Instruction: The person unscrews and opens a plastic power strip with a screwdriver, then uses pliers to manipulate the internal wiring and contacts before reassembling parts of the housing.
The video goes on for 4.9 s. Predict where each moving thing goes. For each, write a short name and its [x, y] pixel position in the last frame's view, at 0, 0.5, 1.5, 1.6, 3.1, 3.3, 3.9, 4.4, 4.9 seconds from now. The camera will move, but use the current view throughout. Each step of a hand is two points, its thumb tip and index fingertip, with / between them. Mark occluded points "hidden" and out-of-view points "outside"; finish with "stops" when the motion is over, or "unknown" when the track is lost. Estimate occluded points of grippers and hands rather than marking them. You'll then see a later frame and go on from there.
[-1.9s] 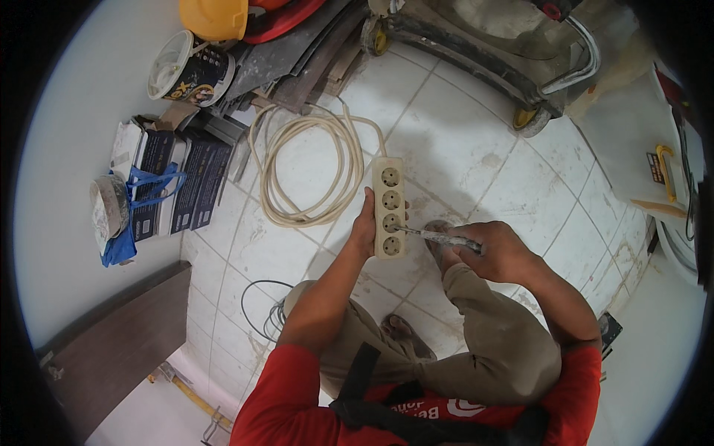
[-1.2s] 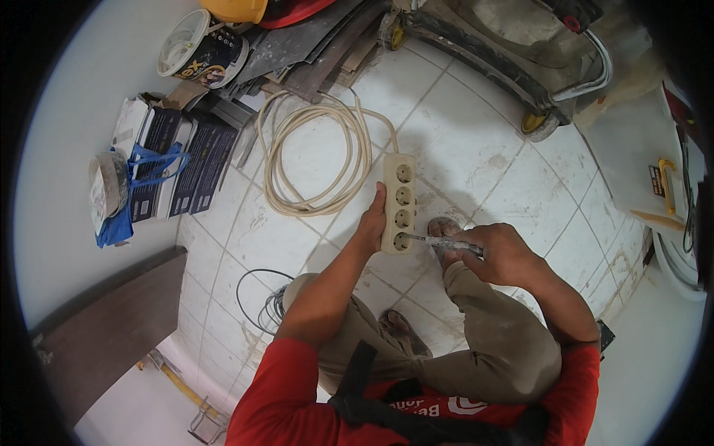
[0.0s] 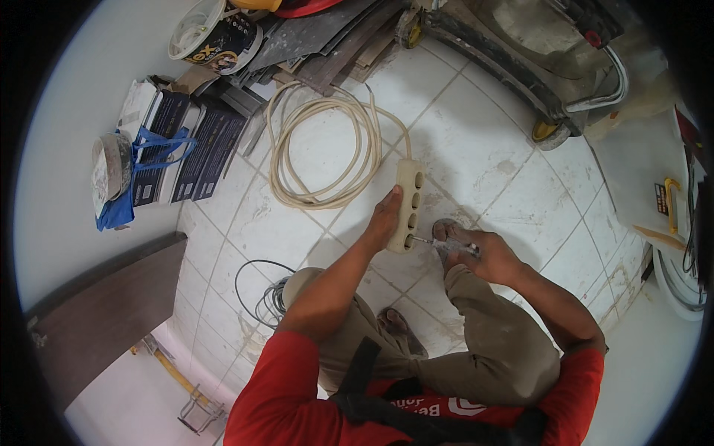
right hand: [460, 253]/[456, 239] [459, 270]/[461, 262] [462, 252]/[459, 240] [464, 257]/[461, 256] [461, 253]/[457, 244] [461, 267]/[460, 256] [462, 261]/[462, 248] [456, 266]/[456, 253] [456, 265]/[451, 239]

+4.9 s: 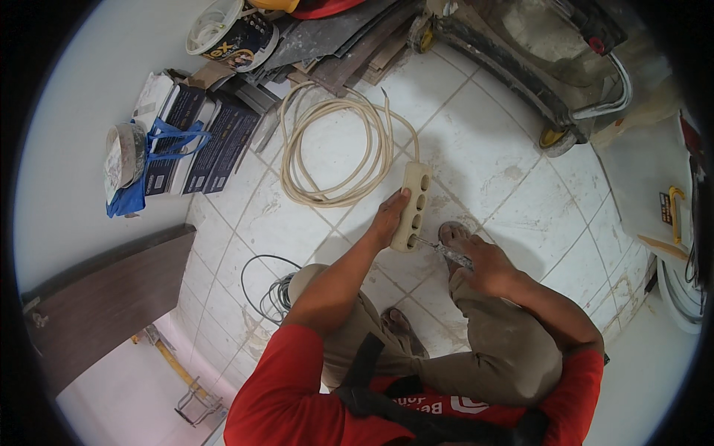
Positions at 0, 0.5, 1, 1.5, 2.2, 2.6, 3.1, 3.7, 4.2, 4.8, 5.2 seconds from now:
cream four-socket power strip cover: [417, 209] [423, 208] [422, 205] [429, 207] [436, 208] [437, 207] [437, 206] [419, 201] [427, 203] stops
clear-handled screwdriver: [448, 253] [454, 249] [482, 229] [491, 209] [491, 209] [491, 209] [491, 209] [489, 208] [474, 249] [467, 243] [459, 240]
left hand: [406, 189]/[418, 194] [407, 186]/[423, 196] [403, 182]/[424, 189] [411, 186]/[429, 191] [415, 188]/[430, 191] [416, 186]/[430, 191] [417, 185]/[431, 185] [397, 177]/[426, 183] [406, 177]/[429, 184] [409, 178]/[432, 190] [412, 181]/[429, 192]
right hand: [460, 267]/[457, 241] [466, 263]/[465, 240] [495, 241]/[494, 230] [446, 211]/[452, 200] [427, 213]/[432, 209] [427, 213]/[434, 214] [424, 225]/[440, 196] [495, 221]/[498, 206] [493, 262]/[481, 244] [486, 258]/[477, 241] [474, 256]/[470, 241]

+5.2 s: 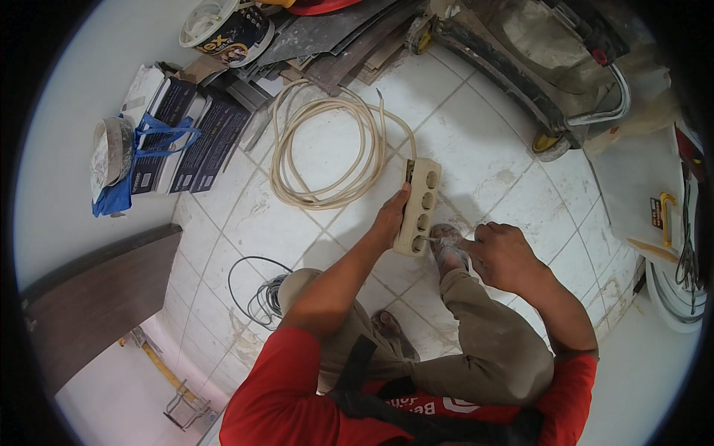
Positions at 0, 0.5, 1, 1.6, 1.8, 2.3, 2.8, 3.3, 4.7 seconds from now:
cream power strip base with cord: [409, 206] [406, 209] [406, 209] [407, 208] [409, 210] [410, 211] [394, 207] [387, 209] [361, 217]
cream four-socket power strip cover: [423, 209] [422, 212] [422, 212] [428, 212] [439, 216] [439, 218] [425, 220] [416, 230] [438, 210]
clear-handled screwdriver: [455, 243] [455, 248] [457, 248] [462, 252] [469, 253] [461, 238] [471, 232] [443, 223] [444, 179]
left hand: [406, 183]/[422, 195] [412, 187]/[420, 193] [411, 187]/[419, 193] [420, 192]/[424, 197] [418, 194]/[420, 201] [415, 195]/[420, 203] [395, 194]/[404, 196] [386, 191]/[401, 200] [365, 208]/[378, 188]
right hand: [470, 259]/[465, 244] [463, 254]/[464, 239] [467, 254]/[466, 243] [477, 265]/[474, 247] [487, 265]/[477, 243] [477, 246]/[460, 232] [492, 239]/[483, 227] [444, 235]/[438, 201] [461, 201]/[459, 175]

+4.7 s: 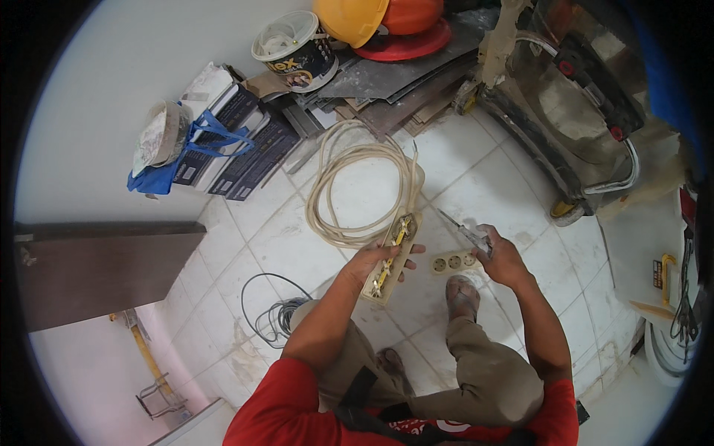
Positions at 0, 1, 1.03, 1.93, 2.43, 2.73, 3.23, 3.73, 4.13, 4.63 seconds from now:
cream power strip base with cord: [392, 255] [419, 254] stops
clear-handled screwdriver: [470, 233] [481, 234] [481, 234] [481, 233] [480, 231] [474, 226] [467, 221] [459, 223] [460, 220] [470, 216]
left hand: [398, 248]/[410, 232] [428, 244]/[433, 228] stops
right hand: [481, 255]/[483, 231] [491, 242]/[510, 217] [490, 242]/[510, 216] [492, 240]/[511, 213] [490, 238]/[506, 209] [480, 228]/[488, 197] [475, 228]/[478, 192] [471, 226]/[468, 196] [465, 226]/[470, 188] [473, 221]/[485, 184]

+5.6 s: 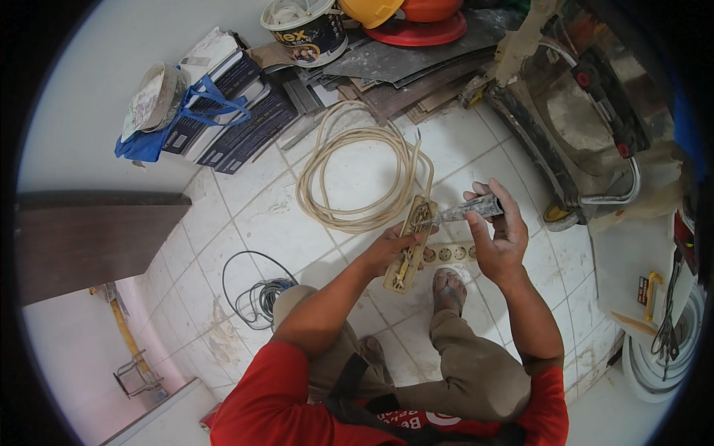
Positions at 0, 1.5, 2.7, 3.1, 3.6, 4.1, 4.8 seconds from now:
clear-handled screwdriver: [462, 212] [460, 219] [445, 218] [445, 220] [452, 220] [455, 224] [451, 219]
right hand: [470, 217]/[486, 181] [468, 224]/[482, 190] [468, 224]/[464, 196] [464, 231]/[464, 198] [468, 228]/[472, 195] [472, 234]/[480, 205] [471, 227]/[477, 194]

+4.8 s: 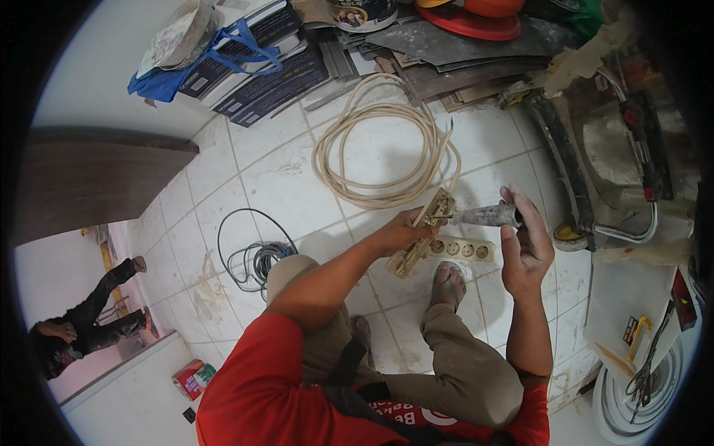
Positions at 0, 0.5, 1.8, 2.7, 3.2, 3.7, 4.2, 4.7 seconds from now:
cream power strip base with cord: [422, 233] [419, 233] [404, 251] [411, 242] [421, 237] stops
clear-handled screwdriver: [479, 216] [530, 223] [481, 210] [472, 253] [474, 264] [474, 262] [466, 258] [469, 245]
left hand: [438, 230]/[440, 221] [436, 231]/[441, 216] [429, 242]/[433, 238] [427, 235]/[436, 222] [435, 230]/[441, 220] [439, 234]/[444, 223] [437, 230]/[442, 221] [433, 233]/[437, 223]
right hand: [497, 229]/[511, 197] [505, 216]/[508, 198] [434, 224]/[435, 217] [450, 202]/[449, 207] [447, 222]/[451, 220] [448, 224]/[449, 218] [448, 216]/[447, 214] [452, 194]/[448, 199]

